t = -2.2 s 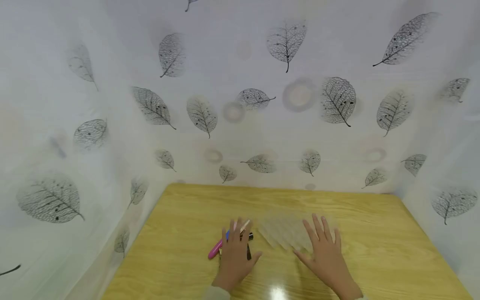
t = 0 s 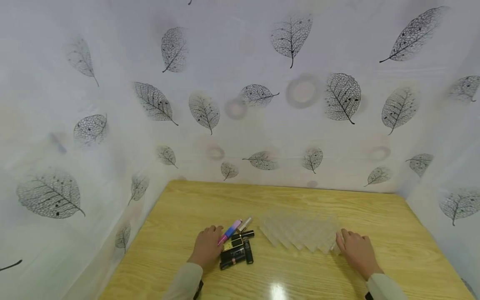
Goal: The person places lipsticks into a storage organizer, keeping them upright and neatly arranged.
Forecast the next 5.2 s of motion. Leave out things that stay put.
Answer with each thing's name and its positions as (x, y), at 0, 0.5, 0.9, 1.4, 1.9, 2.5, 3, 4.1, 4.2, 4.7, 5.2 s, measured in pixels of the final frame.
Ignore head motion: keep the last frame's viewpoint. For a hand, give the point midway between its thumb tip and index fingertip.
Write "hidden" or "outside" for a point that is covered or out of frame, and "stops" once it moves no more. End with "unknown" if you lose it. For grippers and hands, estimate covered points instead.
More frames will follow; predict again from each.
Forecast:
magenta lipstick tube: (221, 242) (221, 242) (221, 240) (220, 240) (220, 239) (220, 241) (220, 241) (242, 222) (248, 221) (266, 230) (268, 233)
left hand: (223, 237) (223, 237) (223, 238) (220, 238) (218, 242) (219, 245) (219, 244) (246, 225) (250, 225) (270, 234) (274, 238)
right hand: (340, 236) (340, 238) (340, 238) (340, 237) (339, 237) (340, 238) (339, 238) (340, 239) (340, 239) (340, 238) (335, 223)

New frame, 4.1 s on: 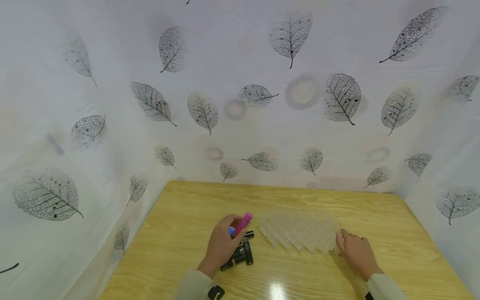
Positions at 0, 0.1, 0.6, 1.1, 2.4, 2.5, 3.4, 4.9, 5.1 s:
magenta lipstick tube: (242, 224) (248, 223) (266, 232) (270, 235) (272, 238) (273, 237) (278, 235) (265, 237) (263, 237)
left hand: (246, 226) (250, 226) (270, 235) (274, 239) (275, 238) (276, 236) (282, 234) (269, 234) (266, 234)
right hand: (340, 240) (339, 239) (339, 239) (334, 224) (282, 239) (280, 241) (275, 247) (338, 227) (337, 228)

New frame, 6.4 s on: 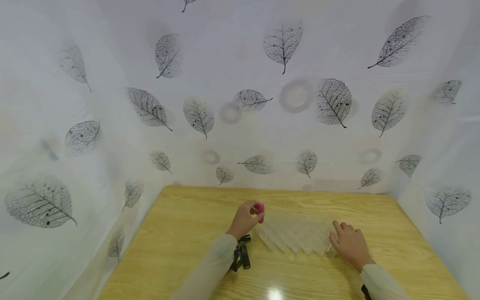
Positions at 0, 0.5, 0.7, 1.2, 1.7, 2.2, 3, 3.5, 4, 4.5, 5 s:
magenta lipstick tube: (260, 212) (260, 217) (261, 220) (260, 223) stops
blue and lilac gradient lipstick: (228, 232) (228, 232) (228, 232) (228, 232) (228, 232) (228, 232) (228, 232) (231, 229) (231, 229) (229, 227) (228, 219)
left hand: (263, 212) (263, 219) (263, 223) (262, 222) (249, 220) (236, 228) (233, 229) (233, 231) (232, 232) (232, 228) (231, 220)

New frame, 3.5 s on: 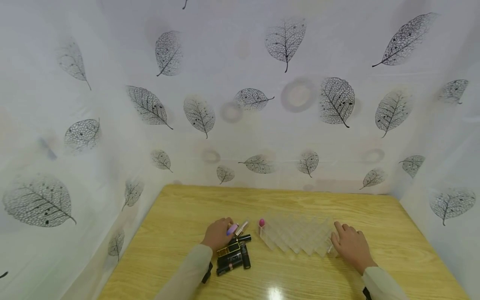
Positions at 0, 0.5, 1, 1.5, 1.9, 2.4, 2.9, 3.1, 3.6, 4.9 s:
blue and lilac gradient lipstick: (231, 230) (231, 230) (230, 228) (229, 219) (233, 214) (246, 214) (256, 214) (262, 213) (270, 210) (276, 216)
left hand: (233, 231) (232, 232) (233, 228) (231, 220) (236, 213) (247, 209) (257, 210) (263, 209) (272, 206) (278, 215)

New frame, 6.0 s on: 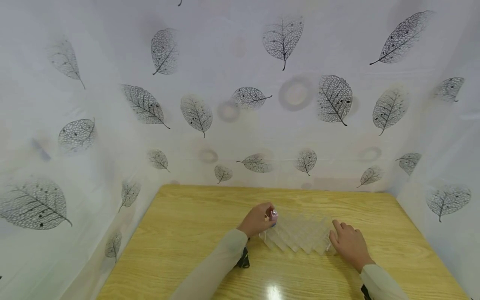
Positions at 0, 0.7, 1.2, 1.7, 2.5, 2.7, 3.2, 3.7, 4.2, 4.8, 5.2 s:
left hand: (276, 219) (274, 220) (272, 223) (274, 220) (261, 221) (252, 222) (227, 229) (224, 235) (229, 242) (228, 248) (229, 249)

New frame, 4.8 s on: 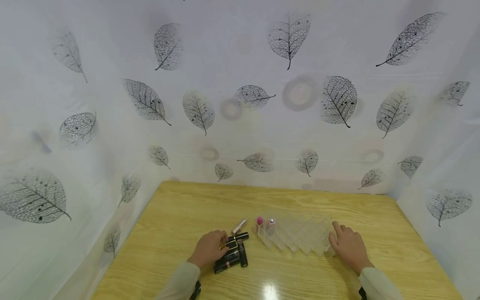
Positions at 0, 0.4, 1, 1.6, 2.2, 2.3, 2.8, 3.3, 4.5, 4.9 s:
black and gold square lipstick: (228, 246) (229, 245) (229, 245) (228, 245) (227, 244) (227, 242) (229, 229) (239, 222) (273, 214) (280, 212)
left hand: (227, 247) (228, 248) (229, 248) (229, 249) (228, 248) (228, 246) (232, 231) (240, 221) (273, 208) (281, 206)

